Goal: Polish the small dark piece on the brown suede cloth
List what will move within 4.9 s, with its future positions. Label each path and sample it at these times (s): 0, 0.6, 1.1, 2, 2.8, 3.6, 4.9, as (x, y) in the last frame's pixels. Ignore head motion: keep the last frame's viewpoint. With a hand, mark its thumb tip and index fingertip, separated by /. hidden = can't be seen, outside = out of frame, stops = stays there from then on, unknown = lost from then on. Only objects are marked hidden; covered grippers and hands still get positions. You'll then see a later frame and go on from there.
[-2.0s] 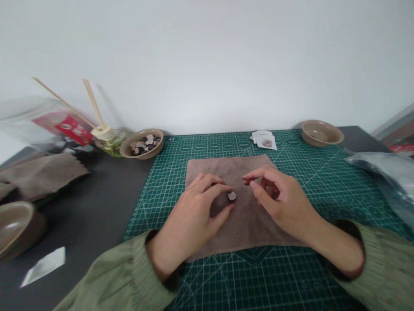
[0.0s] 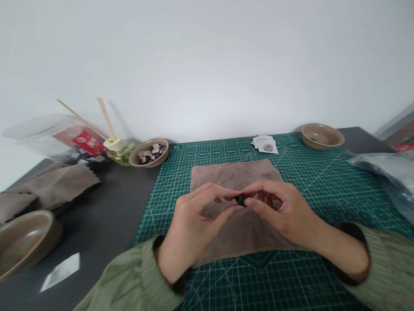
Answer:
small dark round piece with pale back: (241, 200) (239, 198) (237, 199) (240, 200) (254, 190) (249, 191) (248, 191)
left hand: (240, 207)/(239, 199) (238, 206)/(242, 196) (234, 205)/(245, 194) (237, 205)/(243, 197) (248, 215)/(242, 177) stops
right hand: (243, 202)/(240, 198) (244, 204)/(239, 195) (243, 203)/(240, 195) (242, 209)/(236, 190) (253, 193)/(250, 192) (251, 194)/(250, 188) (251, 194)/(249, 188)

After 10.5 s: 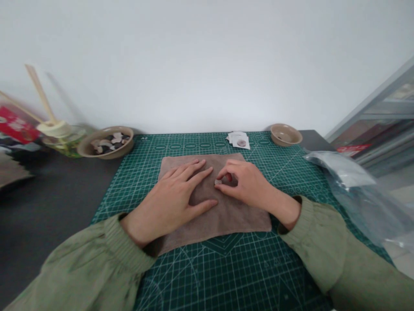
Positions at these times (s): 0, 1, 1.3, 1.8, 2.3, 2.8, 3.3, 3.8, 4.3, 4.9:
small dark round piece with pale back: (218, 182) (216, 177) (212, 181) (212, 179) (210, 176) (210, 178) (211, 178) (211, 179) (211, 182) (216, 183)
left hand: (213, 202)/(212, 170) (213, 202)/(212, 170) (214, 203)/(213, 170) (214, 199)/(211, 163) (207, 184)/(208, 173) (207, 185)/(211, 176) (208, 186)/(211, 178) (208, 187)/(209, 177) (209, 189)/(209, 180) (204, 187)/(218, 176)
right hand: (214, 185)/(216, 181) (216, 182)/(217, 179) (214, 185)/(215, 182) (210, 185)/(210, 177) (214, 187)/(213, 168) (216, 184)/(213, 174) (216, 186)/(213, 175) (217, 187)/(216, 176) (217, 187)/(212, 176) (218, 182)/(215, 183)

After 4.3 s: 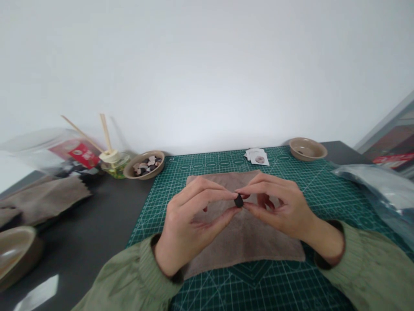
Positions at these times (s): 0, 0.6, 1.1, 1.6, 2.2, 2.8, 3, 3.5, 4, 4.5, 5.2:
small dark round piece with pale back: (239, 201) (243, 202) (237, 202) (238, 202) (239, 197) (239, 198) (235, 198) (228, 202) (230, 203) (233, 201) (233, 196)
left hand: (236, 208)/(238, 200) (232, 206)/(245, 196) (236, 208)/(244, 195) (236, 206)/(242, 199) (236, 204)/(238, 194) (236, 205)/(240, 198) (236, 206)/(239, 197) (226, 206)/(238, 197) (226, 208)/(234, 195) (231, 205)/(237, 202) (232, 200)/(236, 197)
right hand: (245, 207)/(239, 196) (245, 202)/(241, 202) (237, 211)/(235, 204) (248, 200)/(242, 199) (243, 208)/(241, 195) (244, 206)/(241, 193) (244, 205)/(239, 195) (252, 186)/(244, 181) stops

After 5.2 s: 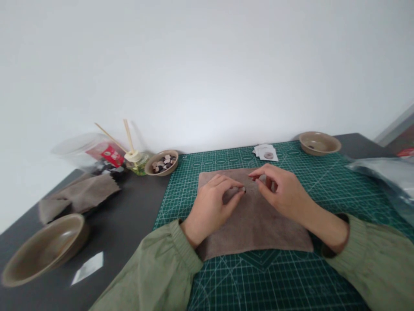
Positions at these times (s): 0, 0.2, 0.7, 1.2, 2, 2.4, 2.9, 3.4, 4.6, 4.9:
small dark round piece with pale back: (243, 190) (242, 195) (244, 192) (244, 191) (249, 194) (251, 196) (248, 192) (243, 198) (246, 195) (243, 198)
left hand: (241, 194)/(245, 191) (241, 200)/(246, 196) (244, 198)/(249, 188) (241, 194)/(248, 189) (244, 201)/(248, 193) (246, 202)/(249, 193) (242, 200)/(246, 193) (242, 204)/(249, 193) (245, 211)/(243, 186) (244, 210)/(243, 184)
right hand: (259, 183)/(251, 179) (257, 185)/(249, 180) (243, 197)/(243, 191) (254, 198)/(250, 181) (254, 201)/(250, 188) (256, 199)/(251, 190) (255, 200)/(250, 189) (255, 192)/(248, 189) (250, 197)/(248, 195) (248, 200)/(246, 198)

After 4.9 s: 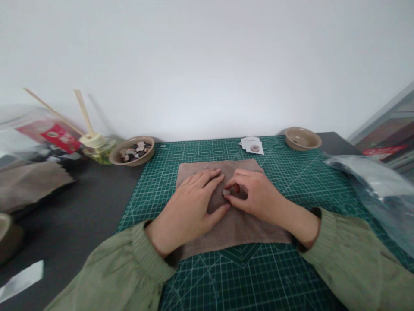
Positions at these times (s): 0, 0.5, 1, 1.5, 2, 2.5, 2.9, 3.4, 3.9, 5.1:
small dark round piece with pale back: (226, 193) (232, 191) (226, 189) (229, 185) (231, 186) (232, 186) (225, 184) (229, 190) (233, 202) (231, 196)
left hand: (227, 205)/(227, 178) (227, 207)/(228, 179) (228, 203)/(230, 176) (226, 192)/(228, 183) (228, 192)/(229, 184) (228, 194)/(231, 185) (222, 192)/(225, 185) (226, 195)/(231, 191) (228, 204)/(235, 200) (228, 200)/(230, 198)
right hand: (231, 195)/(230, 192) (231, 194)/(230, 193) (227, 196)/(227, 190) (233, 197)/(231, 177) (238, 194)/(235, 182) (237, 196)/(236, 183) (235, 185)/(229, 179) (244, 188)/(243, 180) (245, 184)/(241, 184) (248, 176)/(242, 174)

